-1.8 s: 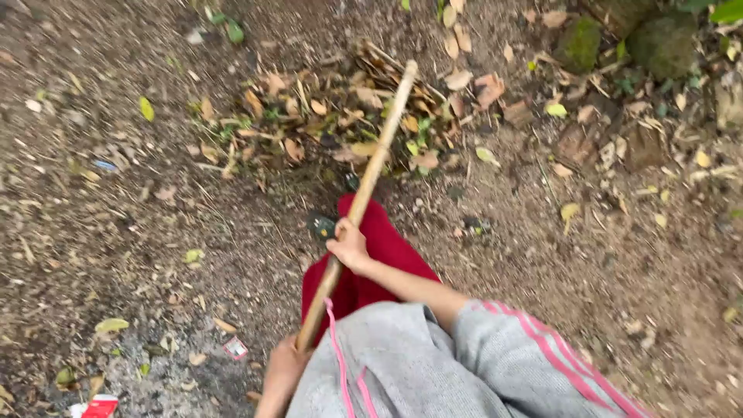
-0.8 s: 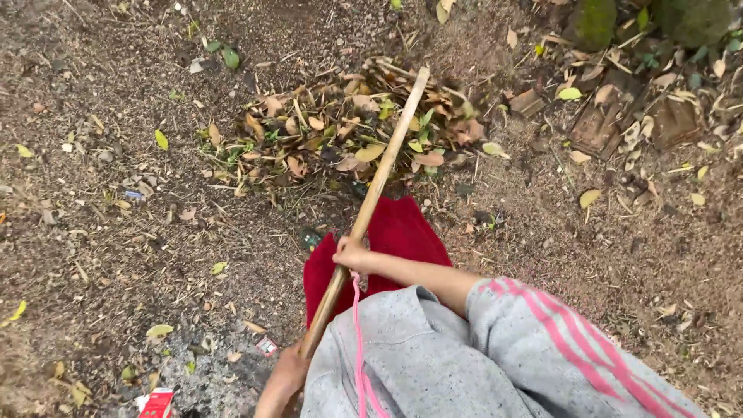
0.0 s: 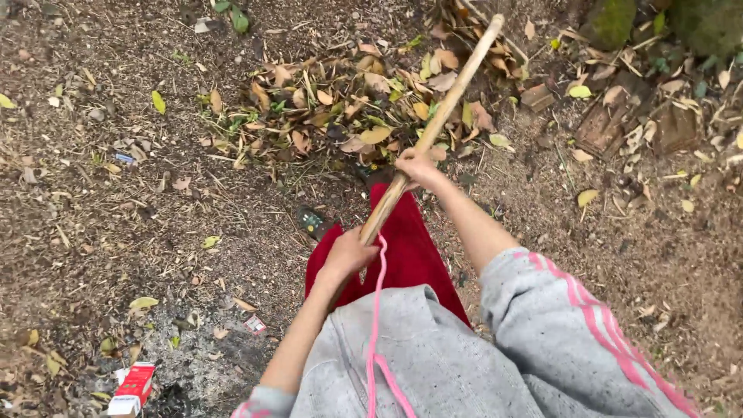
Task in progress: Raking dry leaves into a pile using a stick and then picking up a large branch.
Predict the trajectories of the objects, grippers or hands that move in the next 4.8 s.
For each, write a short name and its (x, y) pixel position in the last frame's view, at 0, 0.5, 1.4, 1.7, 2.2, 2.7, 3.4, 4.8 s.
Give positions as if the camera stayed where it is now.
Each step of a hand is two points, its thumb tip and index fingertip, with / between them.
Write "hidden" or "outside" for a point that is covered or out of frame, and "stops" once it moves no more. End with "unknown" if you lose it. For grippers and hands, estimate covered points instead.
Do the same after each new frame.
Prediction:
wooden-handled rake: (427, 139) (352, 225) (329, 213) (318, 227) (343, 144) (291, 219) (274, 180) (213, 272)
pile of dry leaves: (348, 107) (328, 133) (301, 150) (292, 155) (289, 132) (273, 147) (247, 168) (235, 201)
left hand: (381, 252)/(370, 240) (266, 379)/(268, 355) (270, 360)/(267, 327) (263, 389)/(261, 366) (316, 263)/(313, 260) (247, 402)/(242, 381) (278, 286)/(282, 280) (228, 408)/(231, 392)
right hand: (390, 165)/(394, 165) (302, 271)/(306, 276) (290, 256)/(295, 253) (277, 289)/(279, 284) (323, 169)/(322, 170) (261, 293)/(262, 296) (270, 212)/(268, 207) (212, 334)/(210, 333)

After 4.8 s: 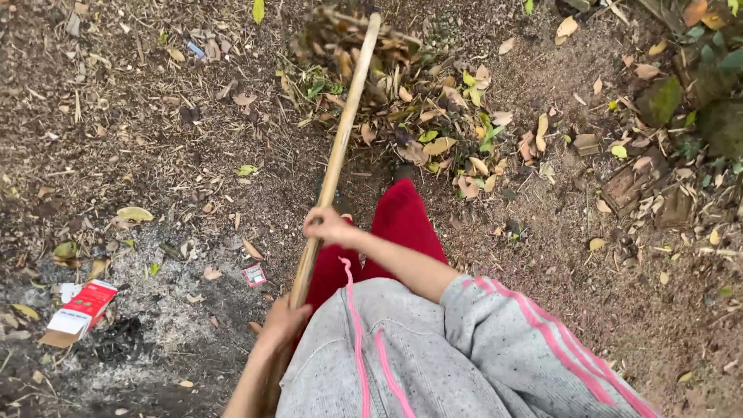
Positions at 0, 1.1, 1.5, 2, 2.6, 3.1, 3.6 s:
wooden-handled rake: (334, 166) (384, 171) (408, 176) (447, 152) (431, 183) (505, 152) (442, 193)
pile of dry leaves: (397, 99) (433, 122) (456, 126) (461, 125) (466, 127) stops
left hand: (310, 310)/(305, 299) (340, 311)/(332, 312) (354, 328)/(352, 330) (399, 258)/(391, 258) (341, 347)/(341, 336) (445, 236)/(434, 233) (344, 326)/(342, 324)
right hand: (305, 231)/(305, 229) (336, 232)/(335, 228) (355, 250)/(358, 246) (402, 183)/(405, 174) (384, 243)/(394, 236) (465, 165)/(468, 157) (378, 233)/(382, 236)

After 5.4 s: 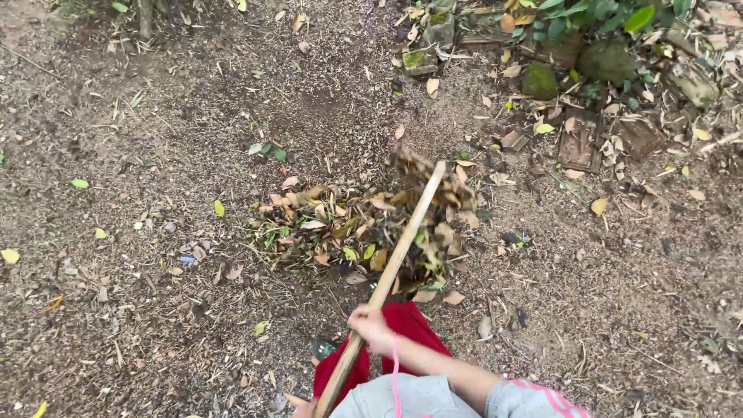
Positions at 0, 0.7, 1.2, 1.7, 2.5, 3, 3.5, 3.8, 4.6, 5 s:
wooden-handled rake: (391, 269) (353, 300) (334, 268) (297, 290) (275, 251) (266, 318) (217, 318) (206, 319) (185, 402) (222, 381)
pile of dry leaves: (366, 229) (339, 230) (317, 232) (301, 251) (298, 251) (284, 265) (263, 288) (267, 301) (239, 324) (240, 337)
right hand: (350, 322)/(349, 319) (317, 368)/(318, 368) (309, 345)/(302, 336) (274, 382)/(278, 374) (271, 297)/(264, 295) (253, 410)/(255, 409) (220, 416)/(214, 409) (211, 377)/(211, 366) outside outside

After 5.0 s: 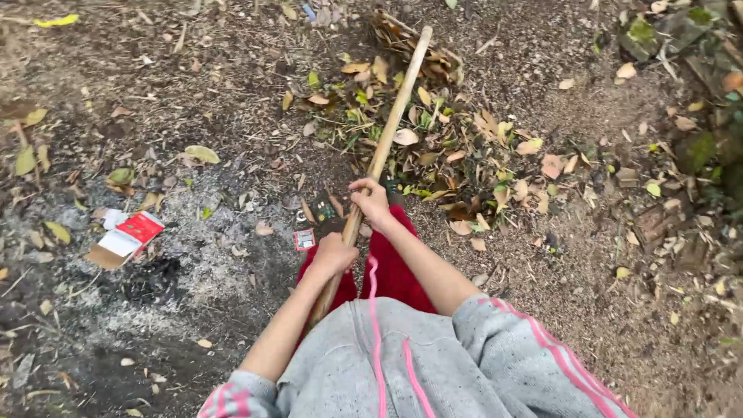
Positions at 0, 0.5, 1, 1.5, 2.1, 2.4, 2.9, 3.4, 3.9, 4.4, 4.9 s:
wooden-handled rake: (378, 163) (342, 213) (432, 160) (436, 198) (472, 176) (465, 185) (432, 227) (485, 199) (415, 271) (459, 260) (398, 269)
pile of dry leaves: (427, 142) (419, 152) (440, 147) (444, 147) (443, 149) (440, 160) (434, 171) (443, 171) (432, 179) (420, 181) (402, 188)
left hand: (350, 256)/(353, 254) (286, 373)/(282, 370) (379, 285)/(370, 278) (379, 330)/(370, 320) (435, 289)/(427, 285) (433, 278)/(425, 274) (376, 383)/(372, 379) (450, 273)/(446, 263) (334, 382)/(324, 368) (396, 324)/(389, 315) (313, 376)/(305, 363)
right hand: (350, 196)/(347, 189) (328, 225)/(325, 210) (412, 168)/(423, 143) (395, 233)/(400, 213) (443, 196)/(475, 177) (439, 198)/(450, 193) (400, 271)/(408, 268) (473, 194)/(481, 194) (376, 282)/(378, 285) (436, 251)/(437, 255) (360, 280)/(369, 281)

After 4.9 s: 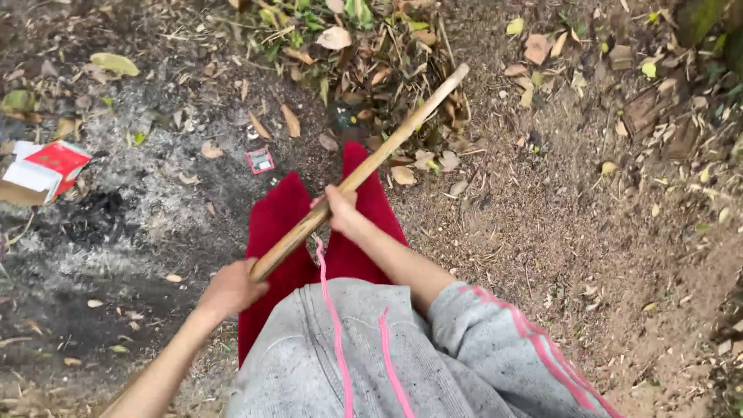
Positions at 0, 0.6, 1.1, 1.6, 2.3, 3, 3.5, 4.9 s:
wooden-handled rake: (366, 168) (408, 148) (346, 148) (351, 154) (301, 183) (295, 76) (249, 183) (177, 233)
pile of dry leaves: (360, 60) (337, 41) (332, 30) (321, 48) (303, 80) (263, 65) (258, 83) (198, 146)
left hand: (270, 295)/(261, 282) (313, 256)/(307, 253) (246, 286)/(242, 280) (256, 298)/(251, 285) (216, 367)/(211, 360) (267, 211)/(265, 212) (226, 380)/(226, 366) (210, 409)/(206, 406)
right hand: (323, 188)/(336, 189) (370, 164)/(372, 167) (310, 178)/(312, 183) (308, 184)/(317, 186) (257, 235)/(266, 234) (285, 99)/(291, 104) (220, 261)/(229, 255) (169, 311)/(175, 300)

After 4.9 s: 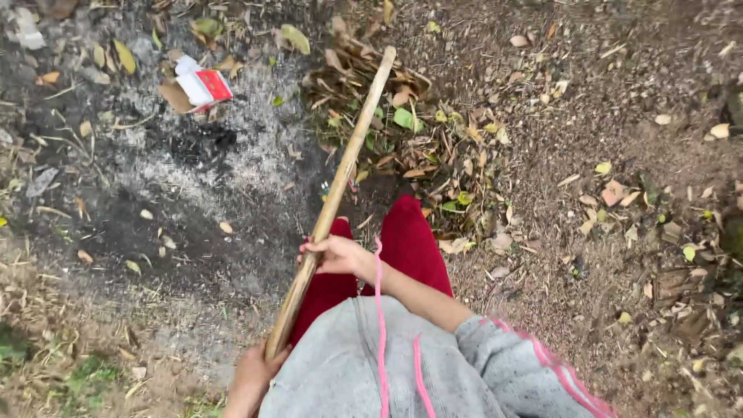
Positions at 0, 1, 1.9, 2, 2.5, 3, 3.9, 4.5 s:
wooden-handled rake: (340, 183) (360, 199) (445, 198) (420, 214) (455, 214) (438, 243) (479, 273) (348, 271)
pile of dry leaves: (401, 130) (417, 144) (438, 146) (439, 146) (454, 167) (428, 169) (439, 173) (408, 171)
left hand: (295, 340)/(282, 337) (257, 340)/(256, 323) (343, 309)/(335, 295) (311, 342)/(304, 331) (343, 321)/(336, 308) (326, 318)/(320, 304) (390, 307)/(381, 291) (195, 352)/(196, 326)
right hand: (304, 241)/(308, 235) (302, 241)/(306, 241) (383, 228)/(390, 228) (354, 247)/(358, 247) (394, 238)/(398, 238) (378, 249)/(382, 252) (443, 263)/(445, 266) (283, 267)/(286, 268)

